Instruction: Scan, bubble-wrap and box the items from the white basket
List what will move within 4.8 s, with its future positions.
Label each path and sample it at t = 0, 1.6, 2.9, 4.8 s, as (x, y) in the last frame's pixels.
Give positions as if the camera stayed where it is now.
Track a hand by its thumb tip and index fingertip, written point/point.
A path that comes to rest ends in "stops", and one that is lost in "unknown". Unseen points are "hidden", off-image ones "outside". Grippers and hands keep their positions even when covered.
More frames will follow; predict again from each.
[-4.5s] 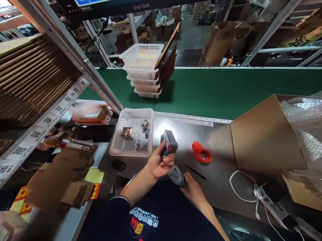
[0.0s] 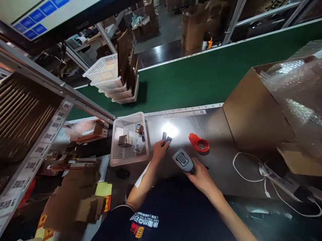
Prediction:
grey barcode scanner: (183, 161) (177, 156) (185, 165) (183, 159)
small dark blue box: (143, 137) (157, 140) (157, 134) hidden
small yellow and black pack: (139, 128) (139, 128) (139, 128) (161, 133)
left hand: (169, 141)/(169, 145) (156, 137)/(159, 139) (158, 137)/(159, 135) (161, 138)/(161, 135)
right hand: (185, 168)/(185, 166) (177, 162)/(178, 159) (186, 172)/(186, 169) (181, 164)/(183, 161)

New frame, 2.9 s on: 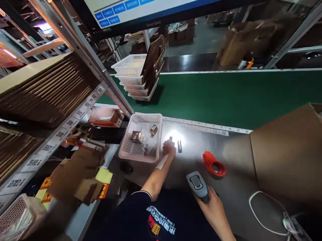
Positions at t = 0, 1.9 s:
grey barcode scanner: (197, 184) (197, 176)
small yellow and black pack: (153, 130) (175, 141)
right hand: (197, 192)/(197, 188) (194, 181)/(195, 178)

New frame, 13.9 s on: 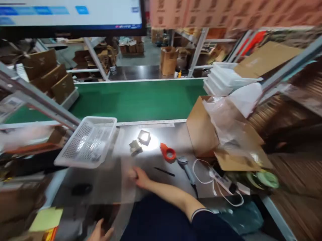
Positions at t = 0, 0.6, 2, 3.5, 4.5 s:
shiny gold box: (135, 147) (134, 146) (158, 163) hidden (145, 163)
clear bubble wrap sheet: (117, 184) (125, 197) (115, 175) (131, 178) (122, 164)
right hand: (135, 181)/(131, 169) (140, 154)/(136, 149) (158, 169)/(159, 158) (132, 155)/(134, 150) (145, 169)/(147, 154)

